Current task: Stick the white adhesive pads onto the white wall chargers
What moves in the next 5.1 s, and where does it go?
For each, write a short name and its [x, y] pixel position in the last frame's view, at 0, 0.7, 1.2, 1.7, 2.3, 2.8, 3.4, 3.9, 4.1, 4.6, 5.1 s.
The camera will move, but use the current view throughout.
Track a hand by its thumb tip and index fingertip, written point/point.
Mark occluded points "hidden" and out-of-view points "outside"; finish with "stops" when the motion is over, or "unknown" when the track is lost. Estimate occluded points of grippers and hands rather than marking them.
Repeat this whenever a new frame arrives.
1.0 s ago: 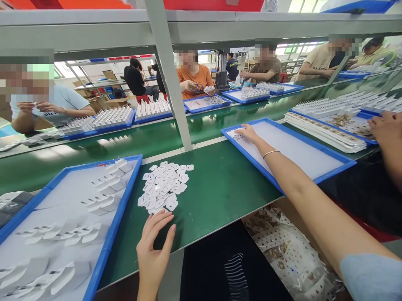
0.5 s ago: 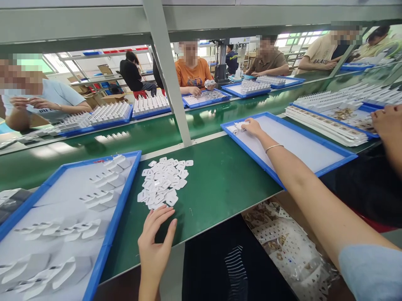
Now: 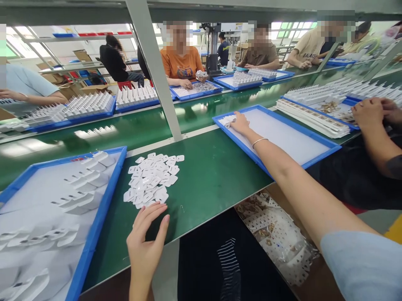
pair of white wall chargers: [232, 123] [192, 209] [176, 231] [123, 278] [124, 287] [120, 292] [107, 198] [155, 160] stops
white adhesive pad: hidden hidden hidden hidden hidden [148, 186] [164, 167] [179, 149] [179, 146] [185, 144] [182, 142]
left hand: [167, 218]/[168, 211] [205, 213]/[194, 192] [187, 223]/[181, 199] [147, 262]/[137, 244] [146, 276]/[136, 255] [146, 276]/[138, 254] [175, 168]/[175, 160] [177, 163]/[176, 154] [176, 164]/[172, 152] [177, 164]/[170, 150] [174, 161]/[166, 147]
right hand: [230, 124]/[234, 114] [209, 199]/[198, 171] [188, 236]/[163, 199] [152, 179]/[148, 179] [159, 187]/[153, 181] [151, 193]/[150, 183] [171, 158]/[167, 158] [176, 153]/[169, 143] [175, 149]/[180, 146] [181, 143]/[183, 143] [180, 141]/[178, 137]

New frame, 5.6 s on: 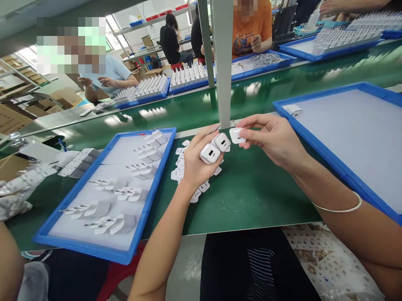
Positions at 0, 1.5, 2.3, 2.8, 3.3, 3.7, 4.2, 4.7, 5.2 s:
pair of white wall chargers: [216, 148] [224, 155] [225, 155] [219, 152] [220, 154] [221, 153] [171, 254] [193, 236] [220, 231]
white adhesive pad: [237, 135] [233, 149] [233, 149] [228, 146] [226, 149] [226, 150] [179, 242] [198, 226] [226, 222]
white adhesive pad: hidden hidden hidden hidden hidden hidden hidden [221, 206] [231, 204]
left hand: [227, 151]/[224, 134] [233, 157]/[236, 142] [236, 159]/[237, 144] [236, 157]/[234, 140] [231, 159]/[229, 143] [230, 160]/[223, 148] [197, 263]/[179, 224] [218, 244]/[203, 214] [241, 242]/[222, 207]
right hand: [236, 134]/[237, 130] [227, 150]/[236, 137] [227, 150]/[238, 144] [229, 144]/[233, 139] [222, 148]/[225, 145] [224, 151]/[221, 150] [172, 246]/[172, 221] [222, 208]/[229, 203] [235, 203]/[240, 201]

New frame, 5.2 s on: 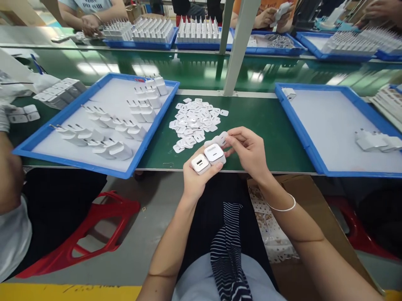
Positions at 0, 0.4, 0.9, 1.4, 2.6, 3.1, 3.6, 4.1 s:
pair of white wall chargers: [208, 159] [205, 155] [220, 148] [222, 151] [224, 157] [222, 155] [222, 155] [218, 153]
white adhesive pad: [214, 153] [212, 149] [227, 142] hidden hidden hidden [228, 149] [224, 147]
white adhesive pad: [221, 139] [244, 133] [236, 140] [223, 150] [223, 157] [220, 156] [214, 159] [211, 157]
left hand: [223, 165]/[213, 143] [220, 159]/[212, 141] [230, 153]/[228, 135] [230, 152]/[232, 136] [231, 155]/[234, 148] [231, 155]/[233, 144] [228, 154]/[229, 139] [229, 152]/[224, 137]
right hand: [226, 136]/[228, 139] [243, 132]/[241, 135] [247, 138]/[239, 138] [232, 150]/[223, 146] [227, 157]/[224, 147] [224, 154]/[225, 146] [214, 153]/[224, 141] [203, 162]/[219, 137]

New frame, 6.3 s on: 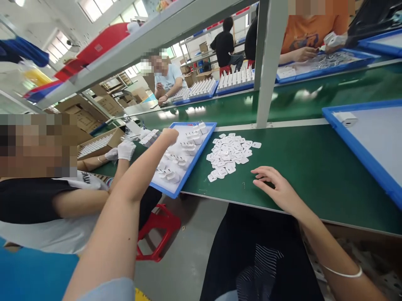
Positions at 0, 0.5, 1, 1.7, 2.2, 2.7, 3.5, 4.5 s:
pair of white wall chargers: outside outside outside outside [289, 175] [268, 172] [264, 181] [256, 185]
right hand: [255, 179]/[251, 175] [253, 176]/[249, 170] [324, 167]/[318, 152] outside [284, 186]/[293, 167] [272, 186]/[274, 159] [270, 187]/[267, 171] [284, 168]/[288, 171]

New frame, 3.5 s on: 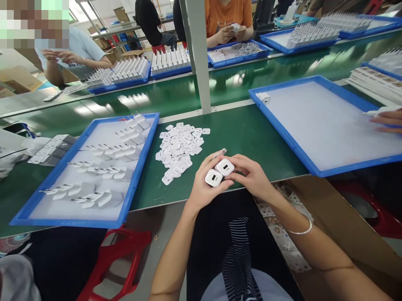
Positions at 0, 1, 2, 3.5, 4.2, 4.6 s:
pair of white wall chargers: [219, 172] [212, 179] [223, 183] [215, 178] [219, 182] [215, 179]
white adhesive pad: hidden [230, 156] [229, 178] [222, 173] [227, 179] [223, 175]
left hand: [235, 184]/[228, 157] [228, 189]/[225, 167] [234, 187]/[234, 170] [232, 184]/[228, 168] [234, 192]/[231, 174] [232, 185]/[227, 168]
right hand: [225, 176]/[219, 162] [232, 155]/[236, 156] [230, 178]/[230, 174] [221, 176]/[236, 168] [226, 167]/[228, 169] [236, 154]/[241, 159]

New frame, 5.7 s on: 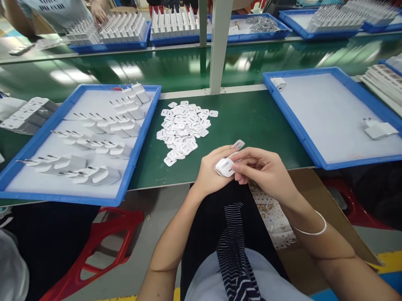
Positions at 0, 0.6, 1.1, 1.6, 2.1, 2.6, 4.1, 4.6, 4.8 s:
pair of white wall chargers: [226, 166] [227, 167] [229, 166] [229, 167] [228, 163] [224, 163] [80, 198] hidden hidden
white adhesive pad: [225, 167] [226, 168] [227, 168] [227, 169] [221, 166] [216, 167] hidden hidden hidden
left hand: [241, 169]/[242, 155] [241, 169]/[243, 158] [240, 169]/[241, 153] [240, 170]/[242, 154] [240, 169]/[239, 152] [239, 167]/[235, 150] [88, 199]/[91, 181] [68, 191]/[56, 184] [73, 188]/[61, 181]
right hand: [231, 165]/[231, 165] [230, 166]/[230, 165] [228, 169]/[236, 157] [229, 169]/[242, 159] [236, 162]/[252, 153] [225, 179]/[221, 160] [218, 194]/[208, 185] [215, 180]/[210, 172] [214, 181]/[209, 174]

